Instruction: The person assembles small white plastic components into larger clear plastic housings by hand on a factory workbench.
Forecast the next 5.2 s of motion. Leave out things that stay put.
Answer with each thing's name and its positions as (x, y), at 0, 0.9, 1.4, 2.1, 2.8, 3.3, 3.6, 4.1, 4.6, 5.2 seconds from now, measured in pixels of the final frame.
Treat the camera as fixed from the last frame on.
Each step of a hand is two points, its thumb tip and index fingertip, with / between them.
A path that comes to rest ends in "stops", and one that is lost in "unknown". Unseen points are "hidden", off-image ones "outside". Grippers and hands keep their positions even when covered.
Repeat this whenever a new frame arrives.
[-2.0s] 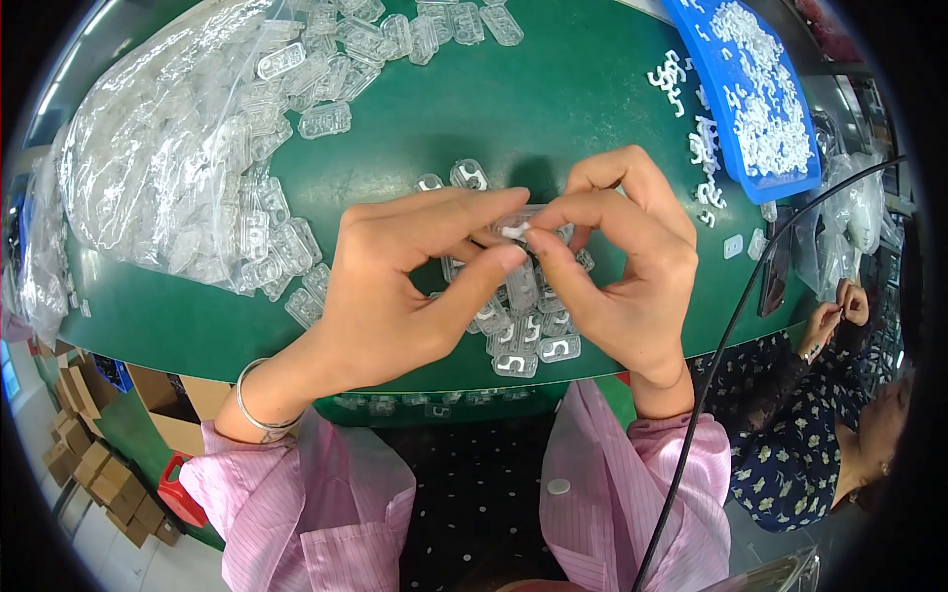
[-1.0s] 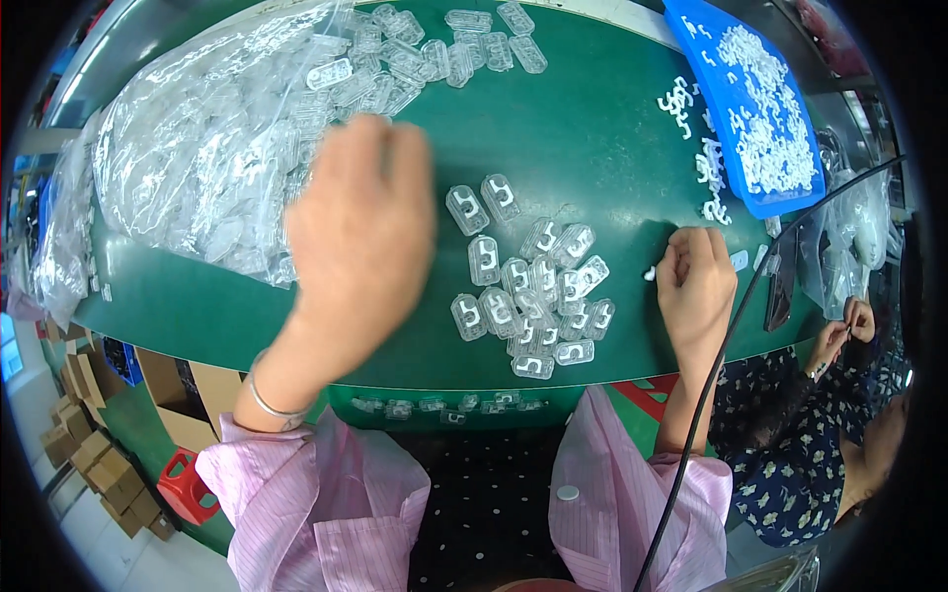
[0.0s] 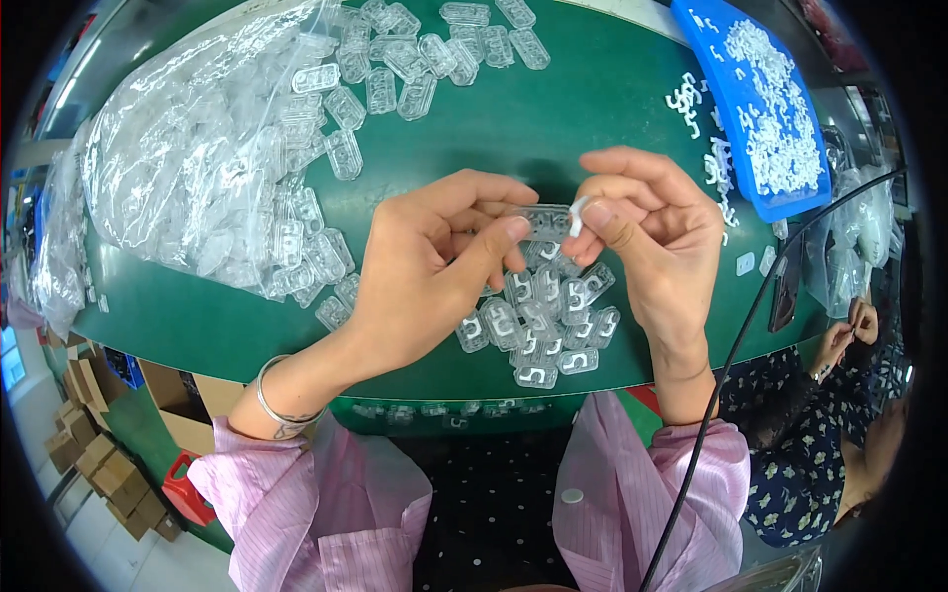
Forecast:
clear plastic housing: (542, 223) (531, 227) (514, 225) (514, 278) hidden hidden hidden hidden hidden hidden
small white plastic hook: (578, 215) (534, 227) (522, 226) (529, 286) hidden hidden hidden hidden hidden hidden
clear plastic housing: (344, 154) (344, 154) (344, 154) (344, 154) (317, 151) (496, 267) (484, 259) (489, 281) (534, 234) (504, 204)
small white plastic hook: hidden hidden hidden hidden hidden (561, 263) (580, 244) (565, 264) (641, 224) (587, 234)
left hand: (521, 230)/(528, 199) (533, 234)/(538, 197) (512, 229)/(520, 201) (486, 272)/(491, 243) (335, 169)/(330, 149) (544, 280)/(544, 285) (544, 252)/(548, 248) (540, 272)/(547, 261) (533, 256)/(561, 183) (511, 206)/(537, 155)
right hand: (584, 198)/(584, 182) (547, 232)/(551, 213) (532, 234)/(536, 219) (562, 259)/(568, 244) (665, 240)/(665, 229) (581, 265)/(584, 234) (595, 263)/(604, 229) (573, 277)/(587, 246) (643, 224)/(637, 201) (596, 235)/(584, 213)

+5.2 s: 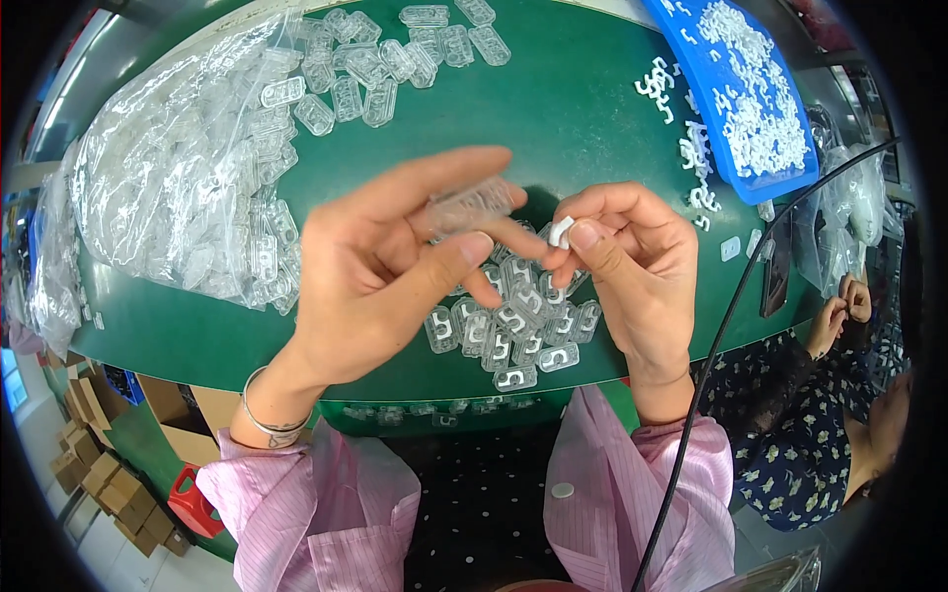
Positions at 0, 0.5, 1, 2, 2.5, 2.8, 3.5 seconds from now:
clear plastic housing: (470, 206) (527, 245) (514, 256) (516, 250) (530, 261) (527, 243) (523, 255)
small white plastic hook: (560, 231) (532, 263) (520, 259) (525, 262) (534, 258) (541, 261) (529, 266)
left hand: (475, 208)/(502, 154) (501, 228)/(531, 222) (517, 280)/(540, 238) (503, 275)/(532, 221) (513, 251)/(529, 259) (517, 264)/(518, 252) (513, 278)/(545, 241)
right hand: (568, 231)/(556, 209) (543, 270)/(549, 254) (533, 261)/(543, 247) (547, 268)/(551, 249) (547, 260)/(553, 246) (555, 273)/(554, 257) (545, 266)/(551, 250)

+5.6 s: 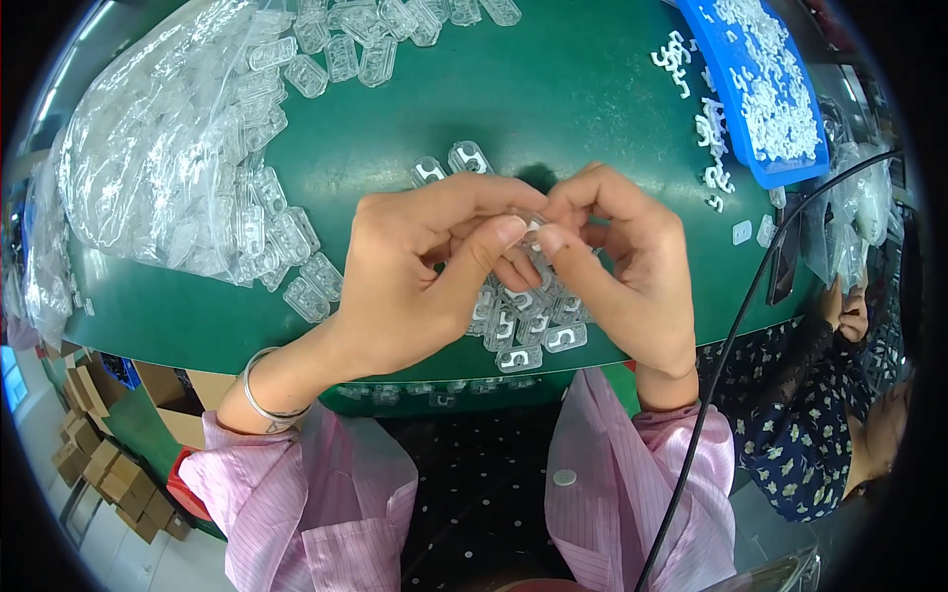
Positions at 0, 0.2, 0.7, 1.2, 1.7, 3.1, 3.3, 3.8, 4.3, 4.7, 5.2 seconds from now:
clear plastic housing: (529, 226) (533, 229) (523, 265) hidden hidden hidden hidden hidden hidden hidden hidden
small white plastic hook: (533, 226) (533, 230) (526, 262) hidden hidden hidden hidden hidden hidden hidden hidden
clear plastic housing: (307, 75) (307, 75) (307, 75) (347, 95) (412, 131) (518, 216) (506, 215) (538, 211) (513, 201) (516, 206) (506, 220)
small white plastic hook: hidden hidden hidden hidden hidden (569, 201) (559, 226) (563, 209) (517, 225) (522, 213) (493, 219)
left hand: (516, 223)/(538, 196) (532, 247)/(549, 203) (527, 279)/(528, 244) (293, 104)/(300, 86) (450, 151)/(437, 95) (487, 233)/(515, 175) (485, 225)/(516, 178) (501, 240)/(509, 223) (483, 194)/(508, 173) (489, 226)/(521, 186) (493, 228)/(513, 196)
right hand: (540, 239)/(550, 228) (555, 229)/(560, 222) (681, 94)/(675, 47) (679, 88)/(680, 85) (631, 130)/(625, 107) (586, 202)/(575, 179) (572, 219)/(559, 192) (583, 207)/(555, 189) (541, 229)/(544, 211) (535, 222)/(543, 206) (520, 218)/(529, 208)

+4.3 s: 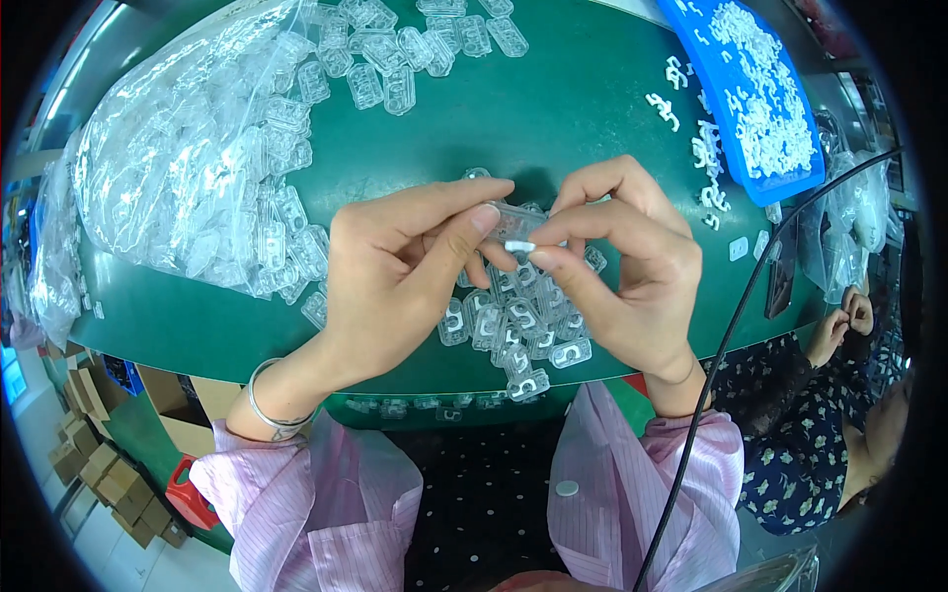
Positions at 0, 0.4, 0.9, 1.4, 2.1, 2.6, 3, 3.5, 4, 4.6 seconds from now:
clear plastic housing: (517, 225) (519, 228) (508, 242) hidden hidden hidden hidden hidden hidden hidden
small white plastic hook: (520, 246) (525, 235) (499, 241) hidden hidden hidden hidden hidden hidden hidden
pile of clear housings with white hooks: (518, 308) (518, 308) (518, 308) (518, 308) (503, 358) (456, 392) stops
large plastic bag of clear housings: (184, 155) (184, 155) (184, 155) (184, 155) (184, 155) (184, 155) (184, 155) (213, 138) (134, 171) (158, 172)
left hand: (490, 218)/(512, 199) (495, 246)/(524, 210) (498, 249)/(517, 220) (508, 264)/(475, 133) (488, 396)/(487, 331) (401, 403)/(386, 399) (324, 276)/(309, 215) (99, 116)/(90, 122) unknown
right hand: (542, 249)/(544, 233) (537, 243)/(544, 228) (523, 239)/(531, 231) (580, 348)/(643, 229) (483, 393)/(491, 359) (509, 421)/(502, 417) (477, 279)/(480, 198) (263, 165)/(221, 129) (153, 209)/(115, 158) (174, 172)/(162, 127)

